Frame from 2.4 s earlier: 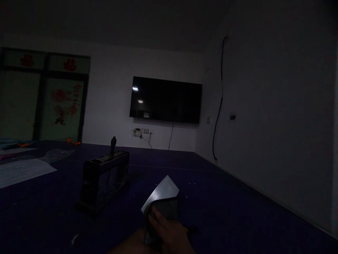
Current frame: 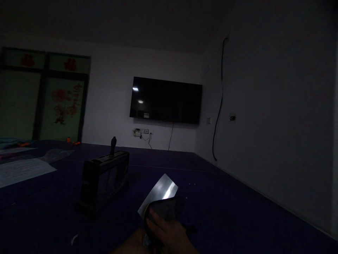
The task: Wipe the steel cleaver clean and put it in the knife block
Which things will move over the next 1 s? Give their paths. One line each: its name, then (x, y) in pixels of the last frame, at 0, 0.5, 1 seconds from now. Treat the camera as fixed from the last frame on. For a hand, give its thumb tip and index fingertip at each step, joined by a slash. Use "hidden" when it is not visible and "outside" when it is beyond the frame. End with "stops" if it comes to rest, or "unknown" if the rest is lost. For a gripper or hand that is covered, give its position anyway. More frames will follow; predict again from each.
gray and yellow cloth: (162, 214) (169, 208) (161, 213)
left hand: outside/(162, 237) outside/(150, 251) outside/(156, 242)
right hand: (158, 238)/(143, 222) (176, 228)/(156, 202) (156, 238)/(143, 221)

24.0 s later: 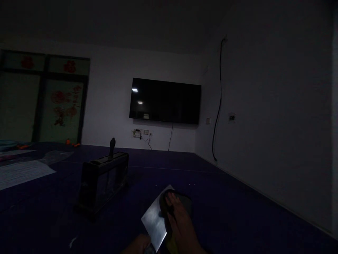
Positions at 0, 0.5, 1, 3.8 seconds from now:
steel cleaver: (159, 217) (159, 216) (156, 212) (156, 200)
gray and yellow cloth: (176, 210) (176, 209) (176, 211) (172, 227)
left hand: outside outside outside (152, 228)/(147, 225)
right hand: (168, 215)/(166, 198) (169, 214)/(167, 197) (167, 217)/(163, 201) (177, 206)/(169, 210)

